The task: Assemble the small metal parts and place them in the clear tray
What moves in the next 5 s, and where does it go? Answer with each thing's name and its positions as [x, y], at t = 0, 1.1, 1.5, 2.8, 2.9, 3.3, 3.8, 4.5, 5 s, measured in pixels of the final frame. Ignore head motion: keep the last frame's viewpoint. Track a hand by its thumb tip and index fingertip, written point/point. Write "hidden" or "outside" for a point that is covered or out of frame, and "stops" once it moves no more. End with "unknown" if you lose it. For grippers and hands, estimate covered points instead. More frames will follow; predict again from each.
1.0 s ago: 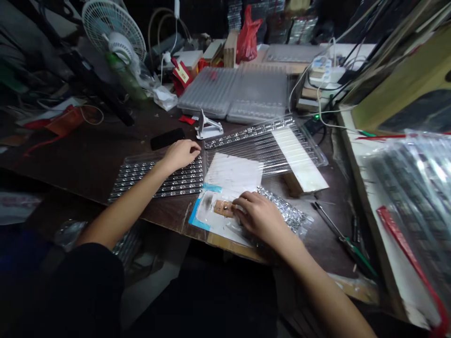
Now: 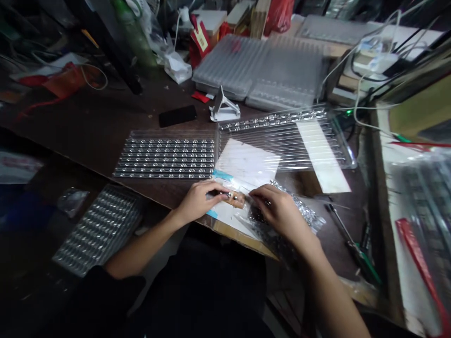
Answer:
small shiny metal part: [225, 194] [220, 195] [232, 185] [200, 130] [206, 133] hidden hidden hidden hidden
left hand: [227, 193]/[229, 192] [222, 196]/[224, 193] [234, 187]/[234, 184] [201, 131]/[203, 130] [206, 132]/[208, 130] [206, 135]/[211, 135] [156, 140]/[144, 133] [228, 137]/[231, 130] [225, 129]/[228, 130]
right hand: [256, 196]/[248, 199] [237, 203]/[230, 201] [257, 205]/[255, 208] [236, 205]/[227, 205] [237, 206]/[226, 204] [237, 205]/[226, 204] [236, 203]/[226, 196] [256, 201]/[251, 202] [262, 207]/[256, 211]

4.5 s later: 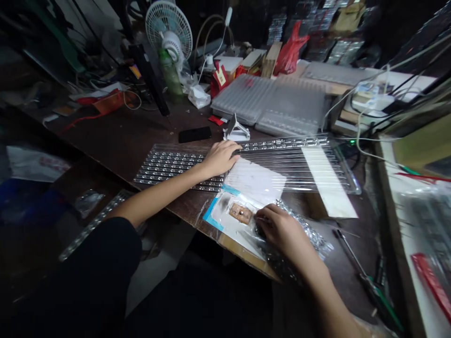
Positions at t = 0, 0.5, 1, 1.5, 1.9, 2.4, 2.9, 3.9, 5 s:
small shiny metal part: hidden [238, 147] [231, 204] [237, 212] [231, 204] [240, 208] [247, 213] [220, 179] hidden
left hand: [238, 156]/[242, 150] [237, 149]/[239, 150] [234, 205]/[235, 204] [239, 212]/[239, 212] [232, 205]/[233, 206] [243, 209]/[242, 208] [249, 214]/[248, 214] [220, 179]/[222, 177] [211, 148]/[213, 149]
right hand: [261, 218]/[256, 219] [266, 225]/[260, 228] [266, 208]/[259, 210] [258, 208]/[253, 208] [245, 214]/[239, 211] [252, 222]/[252, 219] [265, 224]/[259, 223] [245, 220]/[237, 217] [262, 227]/[259, 229]

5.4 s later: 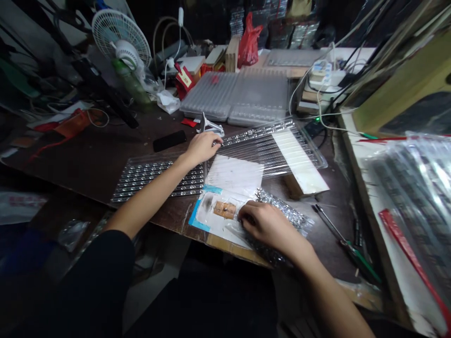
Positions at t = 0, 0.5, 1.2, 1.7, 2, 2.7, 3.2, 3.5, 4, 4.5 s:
small shiny metal part: hidden [221, 149] [219, 210] [216, 202] [212, 199] [215, 203] [220, 208] [220, 209] [219, 210] [215, 202]
left hand: [218, 145]/[221, 144] [220, 153]/[222, 149] [219, 209]/[222, 207] [215, 203]/[218, 201] [211, 200]/[213, 197] [215, 202]/[217, 200] [220, 208]/[222, 208] [221, 208]/[222, 207] [219, 207]/[221, 208] [215, 205]/[216, 202]
right hand: [247, 218]/[241, 221] [248, 209]/[243, 209] [241, 206]/[238, 208] [235, 205]/[230, 207] [226, 213]/[220, 212] [223, 212]/[222, 215] [231, 205]/[228, 208] [235, 206]/[227, 206] [232, 208]/[228, 207] [231, 208]/[227, 204]

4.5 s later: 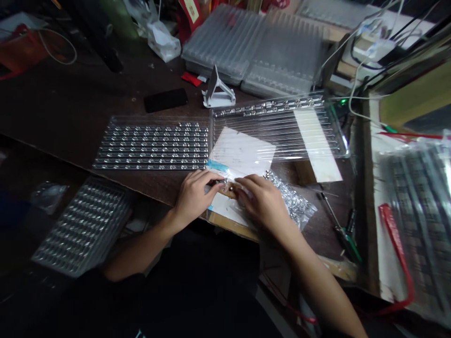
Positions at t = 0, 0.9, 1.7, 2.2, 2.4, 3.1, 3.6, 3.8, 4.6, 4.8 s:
small shiny metal part: [222, 181] [236, 189] [202, 121] hidden hidden hidden hidden hidden hidden hidden
small shiny metal part: hidden hidden hidden hidden hidden [256, 115] [228, 189] [229, 189] [226, 185] [221, 186]
left hand: [223, 184]/[223, 181] [234, 188]/[235, 189] [202, 122]/[206, 122] [197, 122]/[196, 125] [187, 122]/[190, 120] [251, 121]/[253, 118] [229, 189]/[230, 188] [229, 191]/[231, 188] [224, 186]/[227, 185] [221, 187]/[224, 186]
right hand: [239, 189]/[235, 183] [249, 184]/[242, 185] [234, 194]/[228, 192] [235, 194]/[225, 186] [252, 195]/[249, 192] [260, 195]/[253, 198] [265, 187]/[246, 182] [256, 189]/[243, 186] [247, 190]/[240, 189] [242, 190]/[235, 189]

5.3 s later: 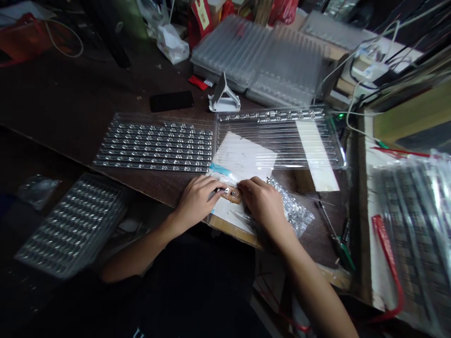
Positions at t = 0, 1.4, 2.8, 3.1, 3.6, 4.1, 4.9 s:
small shiny metal part: [223, 191] [238, 192] [201, 122] hidden hidden hidden hidden
small shiny metal part: hidden hidden hidden hidden [265, 113] [232, 181] [231, 191]
left hand: [223, 190]/[226, 188] [238, 193]/[237, 194] [200, 123]/[201, 126] [216, 115]/[218, 116] [264, 115]/[263, 116] [230, 182]/[234, 182] [229, 188]/[230, 190]
right hand: [241, 186]/[238, 186] [252, 199]/[250, 200] [236, 195]/[231, 197] [232, 197]/[227, 195] [265, 202]/[262, 206] [257, 202]/[255, 206] [241, 193]/[234, 190]

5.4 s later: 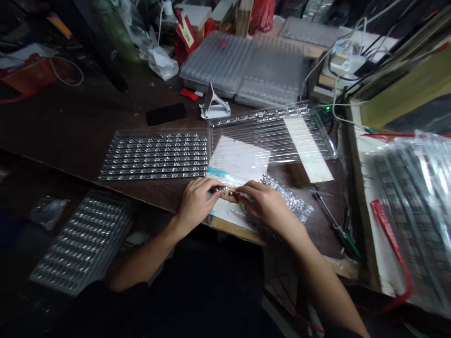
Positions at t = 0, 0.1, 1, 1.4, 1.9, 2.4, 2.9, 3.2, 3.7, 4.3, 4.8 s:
small shiny metal part: [222, 190] [230, 189] [236, 192] [216, 182] [201, 130] hidden hidden hidden hidden hidden hidden
small shiny metal part: hidden hidden hidden hidden hidden hidden [265, 114] [230, 176] [228, 193] [216, 187] [234, 190]
left hand: [224, 189]/[224, 187] [233, 191]/[232, 190] [238, 193]/[237, 194] [215, 184]/[216, 181] [203, 130]/[204, 130] [216, 124]/[217, 123] [264, 120]/[265, 119] [231, 177]/[236, 176] [230, 193]/[230, 193] [218, 188]/[219, 186] [234, 193]/[233, 192]
right hand: [242, 196]/[235, 193] [254, 202]/[251, 198] [258, 203]/[253, 204] [236, 193]/[228, 193] [242, 192]/[233, 187] [260, 203]/[256, 205] [264, 197]/[255, 199] [261, 189]/[254, 192] [253, 190]/[245, 190] [233, 195]/[229, 193] [249, 194]/[249, 195]

